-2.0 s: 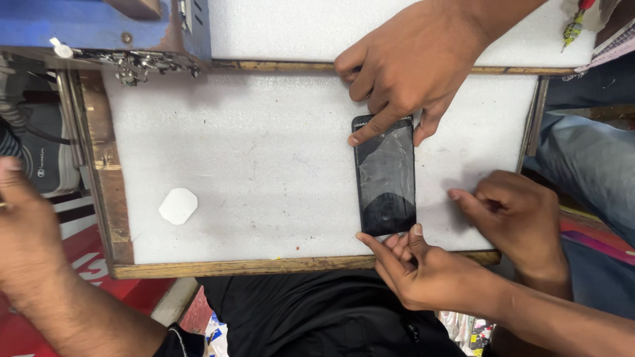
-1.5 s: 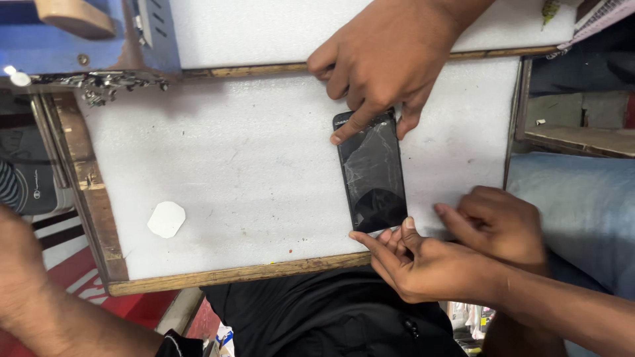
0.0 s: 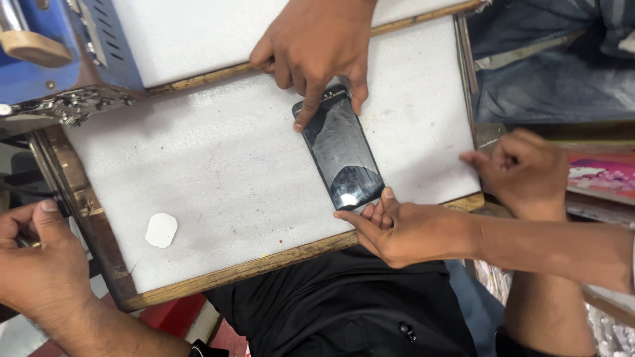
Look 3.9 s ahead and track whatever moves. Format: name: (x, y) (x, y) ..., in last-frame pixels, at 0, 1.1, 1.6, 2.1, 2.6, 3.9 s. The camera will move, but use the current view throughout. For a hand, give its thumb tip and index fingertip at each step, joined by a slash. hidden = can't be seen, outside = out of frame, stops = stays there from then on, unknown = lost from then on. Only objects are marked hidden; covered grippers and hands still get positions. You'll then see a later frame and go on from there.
left hand: (51, 224)/(50, 226) (112, 324)/(112, 313) (148, 292)/(148, 279) (135, 355)/(127, 350) (108, 284)/(103, 283) (101, 250)/(95, 243)
right hand: (378, 209)/(374, 202) (380, 204)/(382, 197) (381, 209)/(380, 200) (379, 199)/(383, 194) (377, 213)/(381, 198) (387, 197)/(394, 192)

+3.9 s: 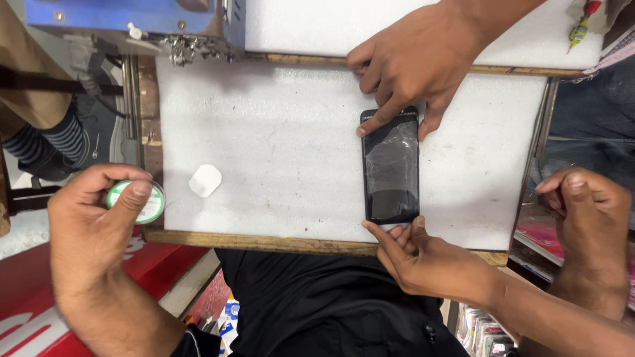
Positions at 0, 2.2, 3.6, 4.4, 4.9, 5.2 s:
small green and white wire spool: (136, 201) (272, 175) (263, 140) (240, 149) (182, 161) (166, 164)
left hand: (153, 184)/(149, 176) (269, 171)/(263, 157) (296, 140)/(271, 129) (268, 138)/(248, 132) (214, 142)/(193, 145) (199, 143)/(175, 150)
right hand: (417, 227)/(426, 226) (507, 176)/(509, 169) (485, 174)/(524, 182) (514, 149)/(550, 168) (466, 139)/(492, 149) (447, 141)/(476, 143)

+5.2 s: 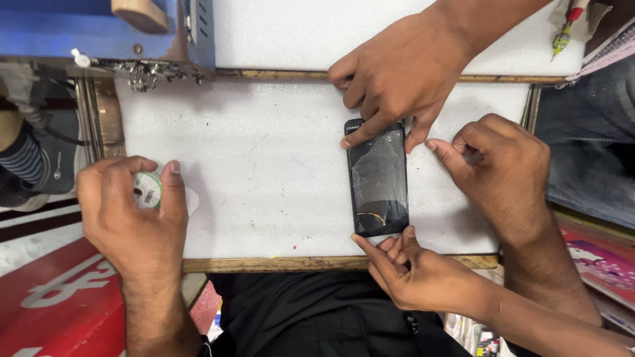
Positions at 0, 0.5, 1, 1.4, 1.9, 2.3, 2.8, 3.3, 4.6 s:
black smartphone with cracked screen: (377, 178) (377, 178) (377, 178) (377, 178) (377, 178) (377, 178) (377, 178) (377, 178) (213, 152)
small green and white wire spool: (142, 190) (141, 185) (143, 175) (116, 169) (174, 230) (201, 212) (241, 185) stops
left hand: (176, 164)/(150, 174) (174, 161)/(152, 169) (176, 150)/(154, 161) (145, 150)/(127, 157) (206, 217)/(189, 210) (278, 201)/(269, 179) (356, 200)/(350, 168) (349, 185)/(346, 154) (176, 193)/(167, 149)
right hand: (430, 145)/(459, 146) (428, 143)/(457, 141) (424, 117)/(451, 111) (424, 98)/(455, 96) (580, 229)/(567, 231) (524, 281)/(502, 273) (533, 240)/(533, 232) (359, 243)/(387, 188) (397, 154)/(388, 94)

